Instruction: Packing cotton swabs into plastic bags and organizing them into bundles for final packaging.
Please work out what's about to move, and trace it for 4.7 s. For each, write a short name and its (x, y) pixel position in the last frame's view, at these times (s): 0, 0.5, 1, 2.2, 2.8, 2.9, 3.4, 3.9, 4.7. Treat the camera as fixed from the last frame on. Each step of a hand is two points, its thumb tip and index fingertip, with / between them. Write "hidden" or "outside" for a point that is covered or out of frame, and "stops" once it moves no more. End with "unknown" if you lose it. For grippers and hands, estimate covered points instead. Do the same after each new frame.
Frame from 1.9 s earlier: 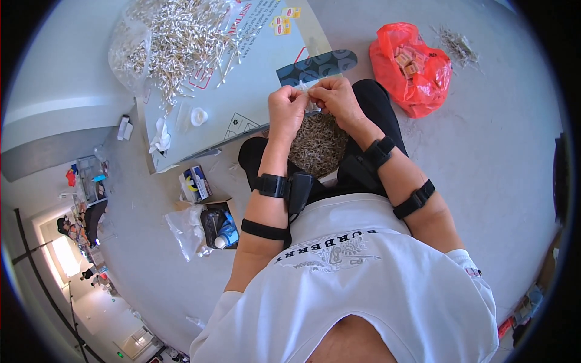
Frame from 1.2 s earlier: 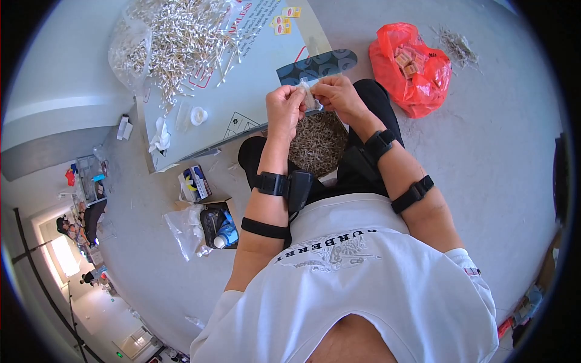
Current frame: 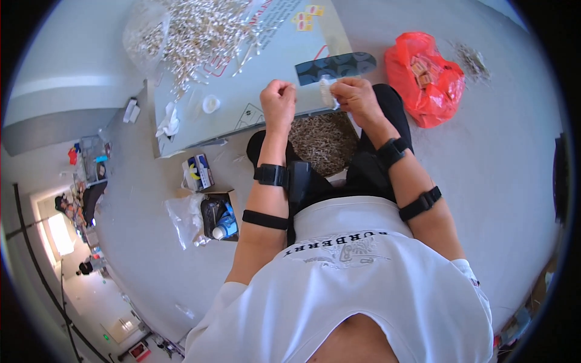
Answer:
left hand: (293, 86)/(293, 88) (210, 105)/(208, 106) (213, 93)/(212, 96) (318, 80)/(318, 88) (316, 81)/(316, 89) (314, 81)/(314, 88) (318, 86)/(316, 88) (311, 85)/(310, 86) (315, 98)/(309, 101)
right hand: (332, 87)/(332, 92) (332, 88)/(336, 93) (333, 85)/(338, 88) (322, 84)/(322, 88) (329, 83)/(330, 88) (330, 82)/(331, 88) (328, 83)/(328, 88) (344, 70)/(334, 82) (351, 61)/(340, 72)

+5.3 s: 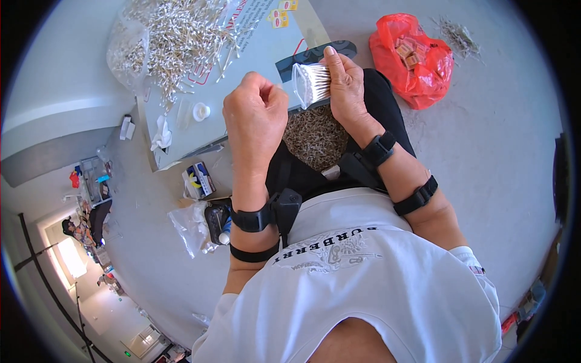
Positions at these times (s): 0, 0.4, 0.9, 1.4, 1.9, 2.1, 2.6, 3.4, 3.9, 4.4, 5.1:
small clear plastic bag of cotton swabs: (312, 83) (308, 89) (308, 87) (313, 83) (312, 81) (313, 82) (318, 85) (310, 87) (298, 86) stops
left hand: (276, 89)/(270, 93) (285, 83)/(283, 88) (288, 96)/(285, 93) (310, 99)/(299, 90) (315, 103)/(306, 98) (323, 104)/(315, 102) (339, 110)/(336, 107) (329, 117)/(319, 103) (293, 79)/(280, 99) (280, 79)/(279, 100) (283, 87)/(282, 99)
right hand: (329, 50)/(320, 65) (321, 53)/(315, 68) (323, 52)/(316, 67) (325, 50)/(314, 64) (325, 49)/(311, 63) (321, 47)/(307, 66) (316, 50)/(300, 71) (313, 47)/(300, 68) (312, 48)/(307, 64) (315, 51)/(299, 69) (309, 71)/(292, 68)

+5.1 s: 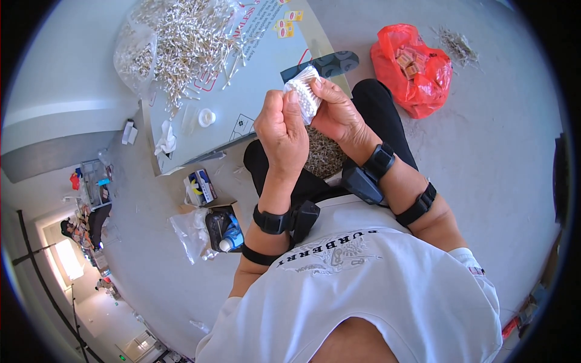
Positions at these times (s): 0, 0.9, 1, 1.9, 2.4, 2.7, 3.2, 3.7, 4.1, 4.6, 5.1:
small clear plastic bag of cotton swabs: (304, 92) (307, 86) (305, 87) (310, 100) (310, 100) (307, 89) (300, 100) (297, 110) (301, 106) (304, 93) (311, 101)
left hand: (291, 94)/(290, 106) (302, 103)/(296, 115) (300, 102)/(294, 115) (305, 105)/(303, 126) (306, 105)/(302, 127) (297, 102)/(298, 117) (290, 103)/(292, 101) (288, 109)/(292, 96) (288, 106)/(294, 105) (297, 105)/(293, 113) (306, 108)/(302, 113)
right hand: (316, 80)/(299, 76) (320, 76)/(302, 71) (320, 75)/(302, 70) (321, 70)/(301, 74) (319, 71)/(301, 82) (327, 66)/(304, 69) (276, 109)/(277, 78) (272, 120)/(272, 86) (272, 117)/(276, 86) (313, 63)/(309, 87) (320, 67)/(315, 80)

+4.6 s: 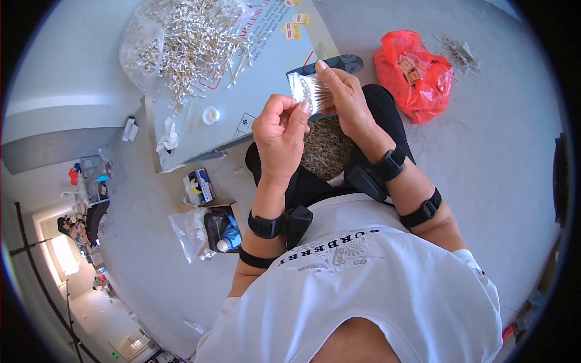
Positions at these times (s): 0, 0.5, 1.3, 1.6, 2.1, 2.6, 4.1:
small clear plastic bag of cotton swabs: (310, 93) (317, 101) (320, 105) (314, 104) (315, 101) (324, 95) (315, 100)
left hand: (304, 103)/(299, 111) (313, 106)/(309, 112) (314, 105)/(311, 114) (303, 108)/(297, 109) (312, 113)/(310, 105) (333, 121)/(330, 112) (303, 113)/(305, 103)

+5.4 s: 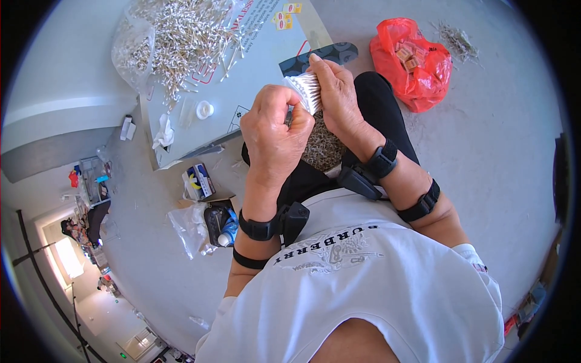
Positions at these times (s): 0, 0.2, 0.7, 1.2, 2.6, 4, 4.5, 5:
left hand: (297, 104)/(293, 102) (295, 104)/(293, 100) (296, 102)/(294, 102) (295, 105)/(290, 103) (299, 101)/(300, 90) (315, 104)/(310, 89) (309, 100)/(306, 96) (306, 100)/(307, 94)
right hand: (314, 55)/(306, 74) (316, 55)/(308, 73) (315, 52)/(314, 70) (315, 56)/(307, 74) (307, 61)/(299, 78) (307, 63)/(292, 81) stops

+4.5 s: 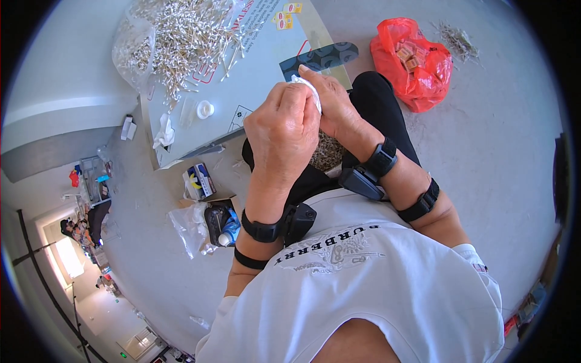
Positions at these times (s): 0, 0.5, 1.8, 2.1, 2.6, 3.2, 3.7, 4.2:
small clear plastic bag of cotton swabs: (310, 93) (309, 96) (311, 90) (309, 87) (310, 89) (308, 90) (320, 87) (313, 88)
single cotton swab: hidden hidden hidden hidden hidden hidden (305, 85) (290, 83)
left hand: (310, 100)/(306, 96) (306, 100)/(307, 94) (310, 102)/(311, 84) (313, 98)/(307, 92) (306, 97)/(306, 90) (304, 99)/(300, 97) (296, 91)/(294, 83) (296, 84)/(292, 78)
right hand: (306, 64)/(291, 83) (305, 64)/(294, 82) (303, 67)/(294, 82) (307, 64)/(301, 81) (314, 62)/(301, 78) (316, 60)/(304, 79) (338, 61)/(324, 77) (328, 60)/(316, 73)

